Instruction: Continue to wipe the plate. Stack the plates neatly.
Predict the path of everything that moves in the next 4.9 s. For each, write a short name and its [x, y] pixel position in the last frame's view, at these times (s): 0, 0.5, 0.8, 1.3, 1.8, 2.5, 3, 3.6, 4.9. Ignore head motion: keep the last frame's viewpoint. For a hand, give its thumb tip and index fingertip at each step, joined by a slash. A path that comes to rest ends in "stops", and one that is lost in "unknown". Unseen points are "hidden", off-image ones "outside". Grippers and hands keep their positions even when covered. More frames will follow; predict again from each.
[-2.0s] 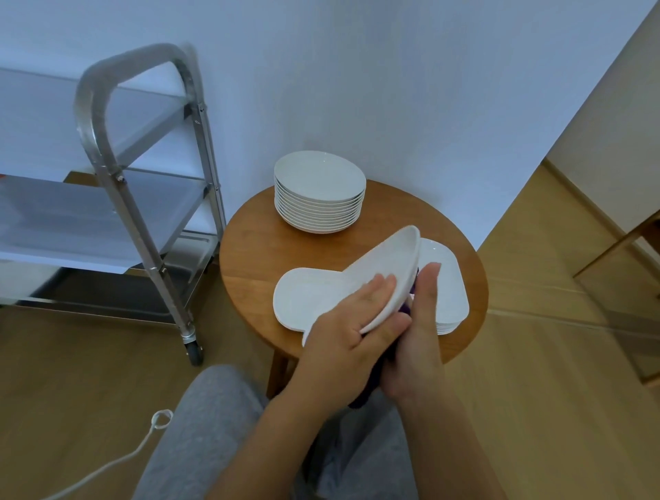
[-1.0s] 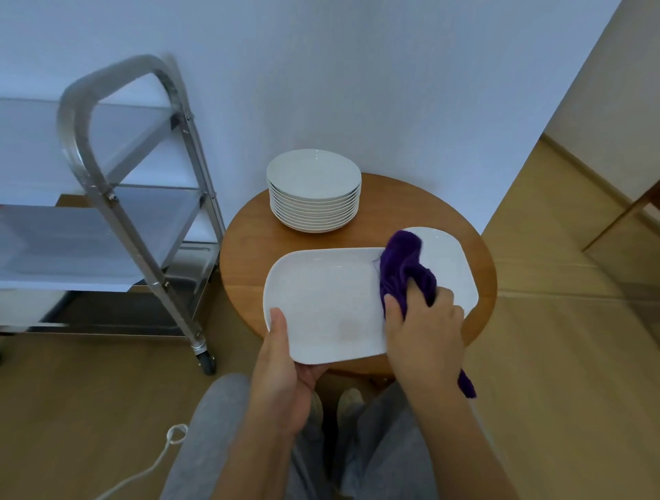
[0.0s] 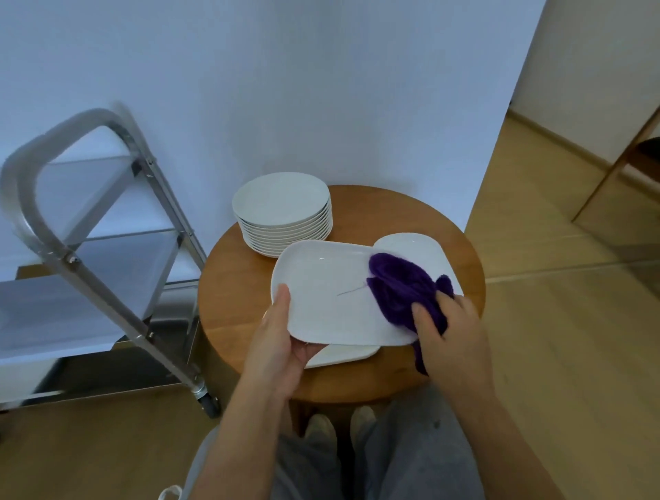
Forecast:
purple cloth: [405, 291] [491, 295] [492, 291] [466, 286] [411, 285] [384, 314] [385, 318] [361, 303] [313, 345]
white oblong plate: [345, 294] [413, 289] [415, 281] [414, 277] [419, 273] stops
white oblong plate: [340, 355] [340, 355] [340, 355] [340, 355] [340, 355] [318, 326] [317, 329] [307, 350] [326, 320]
left hand: [287, 287]/[303, 283] [376, 249]/[374, 258] [382, 252]/[371, 241] [381, 244]/[368, 237] [312, 289]/[301, 276] [256, 312]/[252, 323] [260, 305]/[276, 315] [247, 329]/[276, 338] [281, 325]/[291, 326]
right hand: [415, 301]/[419, 291] [495, 289]/[489, 302] [494, 286]/[489, 300] [464, 284]/[459, 294] [408, 285]/[405, 292] [384, 313]/[380, 318] [388, 307]/[385, 309] [314, 300]/[331, 273] [313, 371]/[309, 368]

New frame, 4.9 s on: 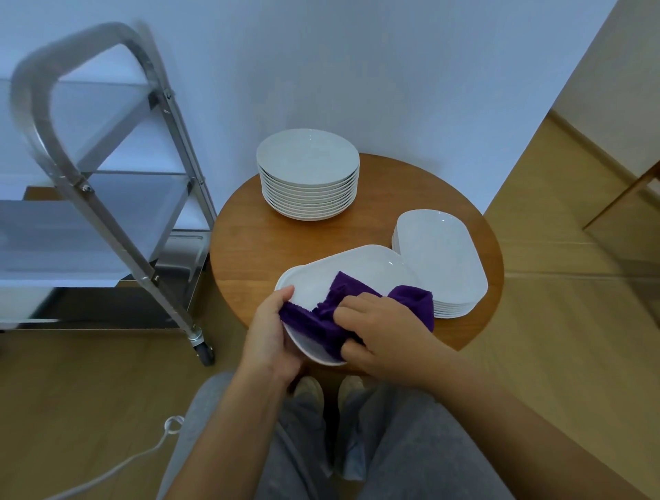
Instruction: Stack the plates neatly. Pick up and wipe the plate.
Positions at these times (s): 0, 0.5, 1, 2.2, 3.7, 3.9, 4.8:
purple cloth: [335, 311] [340, 319] [323, 311] [379, 311] [331, 308] [364, 274] [385, 215]
white oblong plate: [351, 289] [358, 310] [357, 374] [364, 282] [349, 270] [337, 270] [366, 335]
left hand: [303, 287]/[312, 290] [302, 267]/[307, 284] [305, 278]/[332, 300] [290, 300]/[313, 309] [301, 263]/[323, 267] [283, 252]/[312, 251] [308, 280]/[323, 252]
right hand: [333, 338]/[328, 334] [346, 329]/[349, 276] [314, 279]/[317, 254] [385, 284]/[433, 279] [329, 372]/[324, 323] [329, 322]/[343, 280] [378, 233]/[385, 212]

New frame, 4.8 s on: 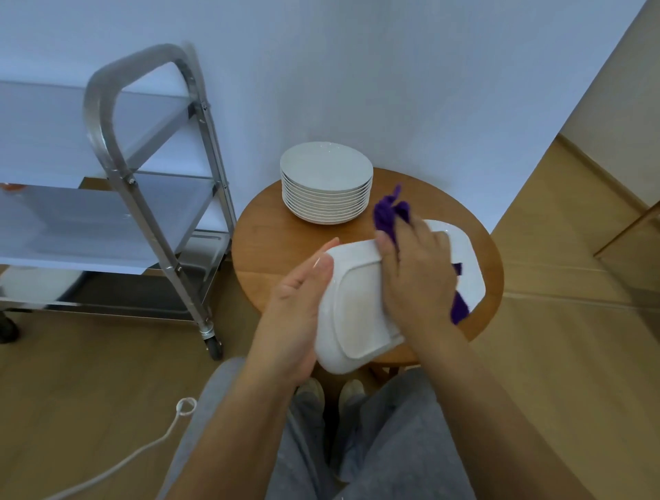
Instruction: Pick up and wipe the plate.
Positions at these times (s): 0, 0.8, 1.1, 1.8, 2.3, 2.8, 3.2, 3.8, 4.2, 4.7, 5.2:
purple cloth: [392, 214] [401, 241] [415, 249] [455, 352] [505, 310] [496, 312] [464, 305] [399, 308] [380, 284] [343, 272] [309, 292]
white oblong plate: [369, 304] [362, 289] [393, 271] [474, 241] [471, 248] [463, 250] [441, 252] stops
white oblong plate: [316, 296] [316, 296] [316, 296] [316, 296] [316, 296] [316, 296] [316, 296] [341, 302] [350, 305] [381, 297] [389, 305]
left hand: [324, 259]/[338, 239] [293, 257]/[311, 240] [359, 256]/[362, 231] [432, 258]/[413, 227] [409, 270]/[417, 274] [416, 268]/[409, 259] [326, 281]/[311, 267] [294, 265]/[300, 281] [284, 274]/[304, 282] [282, 267]/[307, 276] [279, 267]/[313, 267]
right hand: [385, 229]/[392, 213] [386, 266]/[393, 240] [408, 255]/[401, 252] [474, 282]/[462, 274] [515, 268]/[514, 275] [502, 278]/[503, 286] [464, 269]/[465, 272] [401, 278]/[408, 273] [361, 291]/[393, 253] [306, 291]/[309, 247] [293, 313]/[288, 245]

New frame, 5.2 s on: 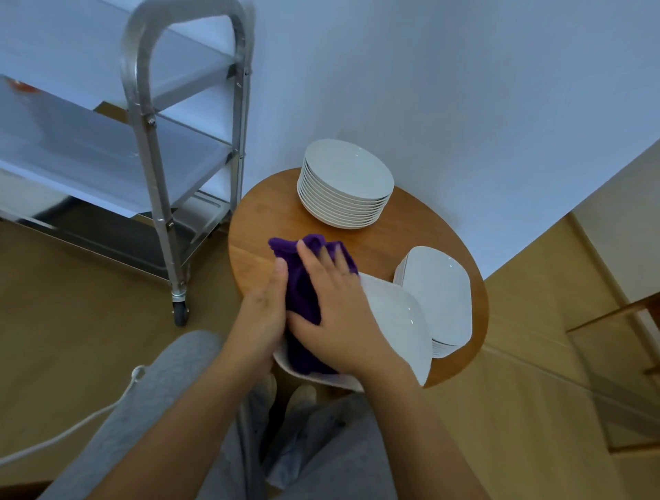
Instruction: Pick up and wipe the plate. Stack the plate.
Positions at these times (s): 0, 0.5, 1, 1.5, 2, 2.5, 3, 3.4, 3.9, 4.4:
purple cloth: [303, 289] [400, 332] [409, 331] [375, 333] [352, 342] [413, 347] [387, 325] [359, 383] [397, 403] [363, 314]
white oblong plate: [376, 325] [345, 361] [348, 327] [360, 285] [301, 302] [346, 331] [363, 326] [375, 294] [330, 319] [323, 312]
left hand: [281, 255]/[315, 265] [273, 276]/[296, 287] [258, 278]/[280, 290] [314, 311]/[334, 310] [250, 296]/[273, 295] [290, 296]/[291, 291] [316, 308]/[331, 318] [376, 361]/[367, 294] [282, 289]/[298, 281] [303, 311]/[321, 303]
right hand: [281, 306]/[296, 235] [365, 323]/[363, 290] [404, 310]/[421, 302] [375, 311]/[400, 305] [345, 323]/[383, 309] [399, 332]/[423, 311] [369, 331]/[396, 293] [373, 306]/[395, 271] [397, 332]/[404, 313] [366, 295]/[389, 270]

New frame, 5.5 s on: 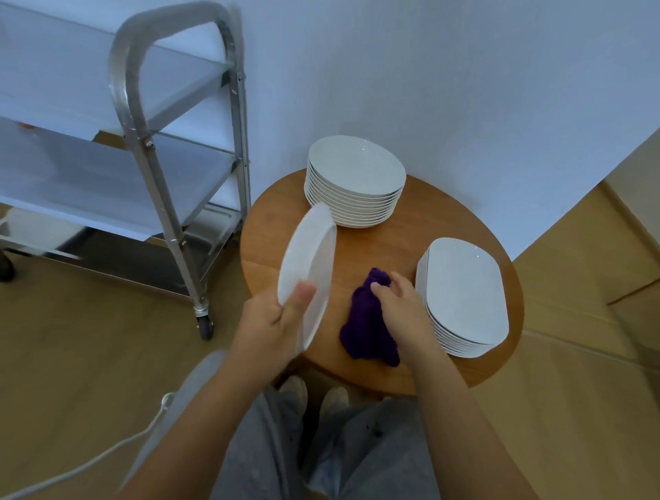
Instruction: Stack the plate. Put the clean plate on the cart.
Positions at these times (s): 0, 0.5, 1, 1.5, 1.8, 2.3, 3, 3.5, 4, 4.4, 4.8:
white oblong plate: [307, 273] [434, 290] [478, 289] [470, 289] [469, 290] [463, 285] [449, 258] [480, 184] outside outside outside
stack of white oblong plates: [462, 304] [462, 304] [462, 304] [462, 304] [471, 293] [465, 283] [450, 257] [481, 183] outside outside outside
left hand: [308, 288]/[309, 285] [439, 323]/[458, 275] [445, 308]/[446, 266] [429, 291]/[437, 264] [450, 250]/[440, 232] [436, 237]/[441, 242] [402, 224]/[403, 242] [410, 151]/[412, 159] outside outside outside
right hand: [372, 280]/[384, 268] [496, 306]/[492, 304] [502, 330]/[511, 324] [492, 333]/[495, 332] [485, 320]/[487, 325] [497, 315]/[492, 313] [504, 267]/[489, 275] [545, 205]/[520, 203] outside outside outside

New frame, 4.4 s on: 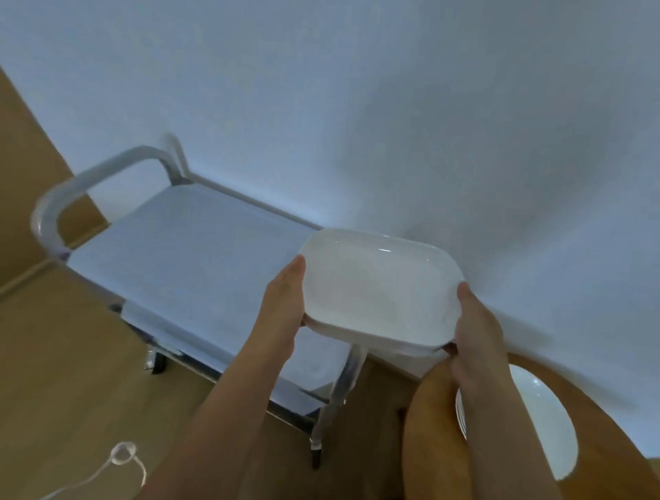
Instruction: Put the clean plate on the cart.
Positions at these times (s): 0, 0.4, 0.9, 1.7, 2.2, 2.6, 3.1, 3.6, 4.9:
white oblong plate: [381, 289] [268, 231] [181, 211] [190, 228] [186, 222] [186, 222] [186, 222] hidden hidden
stack of white oblong plates: [381, 296] [271, 240] [185, 217] [193, 233] [188, 229] [188, 229] [188, 229] hidden hidden
stack of round white plates: [536, 421] [536, 421] [536, 421] [536, 421] [536, 421] [536, 421] [536, 421] [536, 421] [507, 418]
left hand: [296, 253]/[312, 263] [190, 208]/[201, 219] [135, 194]/[145, 203] [157, 212]/[166, 219] [183, 209]/[188, 198] [216, 253]/[226, 244] [319, 399]/[328, 388] [463, 420]/[462, 414] [478, 392]/[473, 386]
right hand: [459, 283]/[449, 286] [335, 224]/[326, 226] [227, 216]/[225, 215] [225, 236]/[227, 235] [237, 240]/[252, 242] [257, 289]/[277, 282] [351, 460]/[363, 448] [476, 481]/[489, 472] [556, 424]/[546, 423]

